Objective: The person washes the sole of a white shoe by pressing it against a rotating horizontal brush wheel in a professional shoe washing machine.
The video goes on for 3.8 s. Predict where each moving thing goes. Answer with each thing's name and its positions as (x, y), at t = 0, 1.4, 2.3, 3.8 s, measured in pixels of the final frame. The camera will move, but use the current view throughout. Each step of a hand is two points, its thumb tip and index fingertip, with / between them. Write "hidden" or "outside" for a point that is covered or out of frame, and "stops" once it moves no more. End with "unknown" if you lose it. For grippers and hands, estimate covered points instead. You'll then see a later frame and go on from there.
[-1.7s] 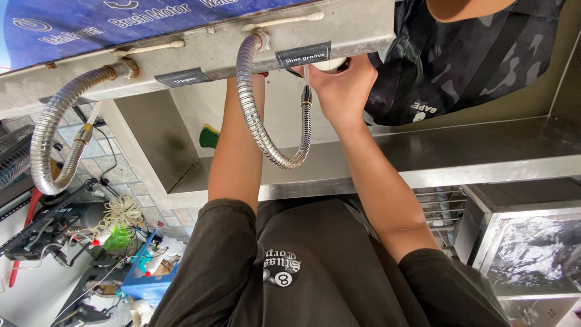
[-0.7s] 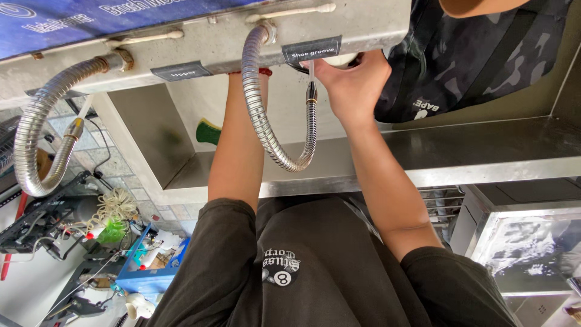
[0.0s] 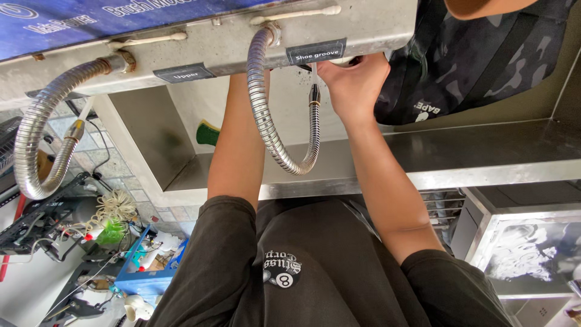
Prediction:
black sneaker with cream sole: (340, 62) (387, 63) (390, 57) (367, 61)
left hand: (251, 23)/(266, 20) (265, 42)/(280, 30) (288, 37)/(305, 21) (254, 14)/(268, 8)
right hand: (313, 56)/(332, 43) (344, 62)/(410, 21) (347, 74)/(406, 33) (319, 64)/(354, 36)

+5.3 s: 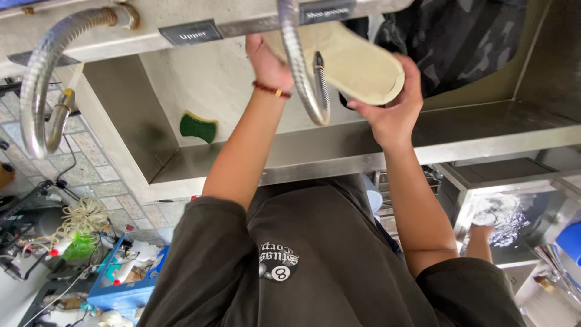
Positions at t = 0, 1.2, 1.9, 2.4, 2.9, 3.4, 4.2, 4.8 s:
black sneaker with cream sole: (340, 62) (242, 186) (288, 136) (276, 52) (271, 33) (265, 34) (258, 36) (258, 36)
left hand: (259, 22)/(279, 13) (163, 214)/(132, 169) (263, 202)/(223, 138) (286, 123)/(254, 89) (286, 55)/(247, 20) (276, 54)/(238, 20) (260, 49)/(227, 16) (256, 53)/(226, 24)
right hand: (346, 101)/(388, 56) (316, 205)/(337, 153) (379, 90)/(350, 54) outside outside outside outside outside

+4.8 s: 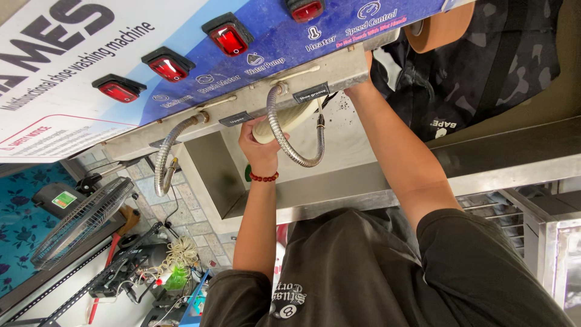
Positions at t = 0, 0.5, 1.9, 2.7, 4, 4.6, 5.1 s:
black sneaker with cream sole: (290, 118) (275, 120) (278, 127) (277, 129) (281, 130) stops
left hand: (288, 132)/(267, 118) (261, 133)/(244, 118) (268, 137)/(247, 127) (258, 153)/(236, 136) (270, 162)/(246, 141) (275, 164)/(250, 144) (266, 167)/(246, 147)
right hand: (356, 37)/(340, 32) (334, 51)/(323, 45) (336, 56)/(324, 48) (335, 69)/(330, 60) (333, 70)/(330, 62) (336, 67)/(331, 59) (333, 69)/(327, 61)

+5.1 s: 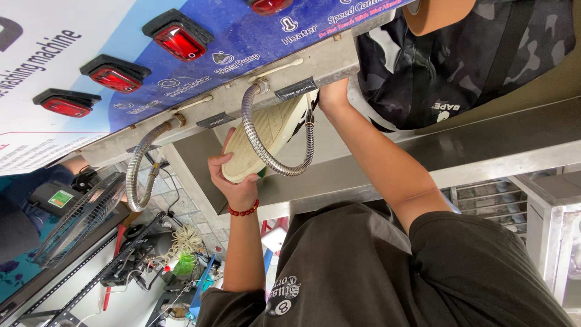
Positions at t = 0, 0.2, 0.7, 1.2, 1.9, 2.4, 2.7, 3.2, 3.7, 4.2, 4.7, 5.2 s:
black sneaker with cream sole: (272, 129) (269, 131) (270, 134) (257, 137) (261, 128) (268, 125) (270, 117) (271, 107) (275, 107) (281, 110) (284, 109) (299, 121)
left hand: (252, 177)/(230, 154) (244, 178)/(222, 156) (248, 172)/(221, 149) (229, 172)/(205, 150) (239, 165)/(213, 152) (249, 151)/(223, 134) (259, 134)/(236, 119) (264, 124)/(241, 103) (261, 127)/(240, 110) (271, 126)/(247, 111) (277, 121)/(255, 99) (279, 168)/(249, 141)
right hand: (327, 56)/(321, 47) (323, 58)/(329, 45) (342, 61)/(336, 47) (328, 62)/(327, 53) (322, 56)/(328, 46) (346, 43)/(344, 29) (345, 34)/(340, 19) (361, 12)/(347, 2) (354, 20)/(344, 8) (355, 22)/(343, 15) (374, 14)/(355, 5) (367, 52)/(356, 39)

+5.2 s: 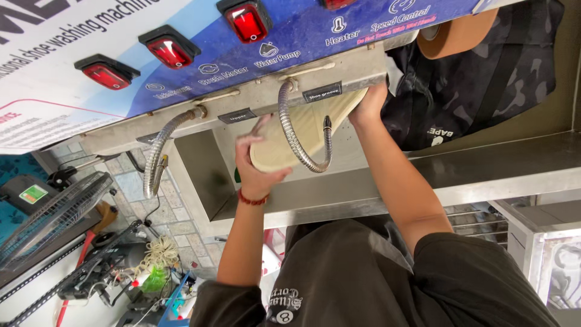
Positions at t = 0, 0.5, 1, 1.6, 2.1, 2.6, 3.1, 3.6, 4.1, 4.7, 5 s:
black sneaker with cream sole: (307, 125) (306, 129) hidden hidden (291, 124) (275, 131) (273, 134) (288, 140) (301, 179) (292, 248) (283, 287)
left hand: (287, 169)/(259, 139) (292, 167)/(264, 131) (282, 113)/(260, 91) (277, 118)/(253, 97) (286, 117)/(252, 97) (264, 161)/(241, 124) (260, 175)/(234, 134) (280, 185)/(250, 151) (285, 223)/(248, 185) (262, 278)/(231, 249) (249, 306)/(200, 291)
right hand: (374, 67)/(364, 55) (377, 70)/(364, 58) (365, 43)/(353, 35) (362, 49)/(352, 41) (366, 47)/(357, 40) (357, 64)/(351, 54) (341, 70)/(339, 66) (337, 72)/(338, 61) (353, 127)/(334, 120) (351, 246)/(349, 192) (359, 297)/(366, 242)

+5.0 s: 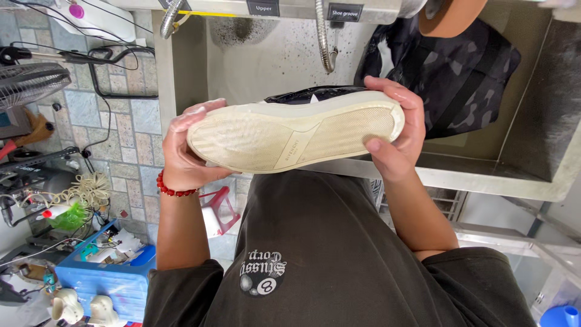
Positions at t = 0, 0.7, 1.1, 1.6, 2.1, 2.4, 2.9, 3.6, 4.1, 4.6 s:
black sneaker with cream sole: (296, 130) (257, 142) (273, 113) (301, 68) (296, 39) (295, 38) (306, 42) (307, 92) (305, 89) (439, 51)
flexible metal hose with black nozzle: (322, 38) (322, 38) (322, 38) (322, 38) (322, 38) (322, 38) (322, 38) (375, 33) (389, 24) (324, 46)
left hand: (242, 168)/(212, 112) (198, 190)/(138, 123) (223, 157)/(202, 82) (230, 59)/(247, 45) (270, 36)/(260, 12) (287, 34)/(271, 4) (264, 27)/(267, 14) (254, 63)/(272, 54) (252, 65)/(269, 53) (357, 41)/(371, 29)
right hand: (369, 141)/(387, 93) (354, 156)/(369, 97) (345, 120)/(353, 83) (370, 60)/(359, 42) (368, 3)/outside (360, 0)/outside (375, 30)/(363, 24) (405, 37)/(401, 27) outside (528, 49)/(538, 31)

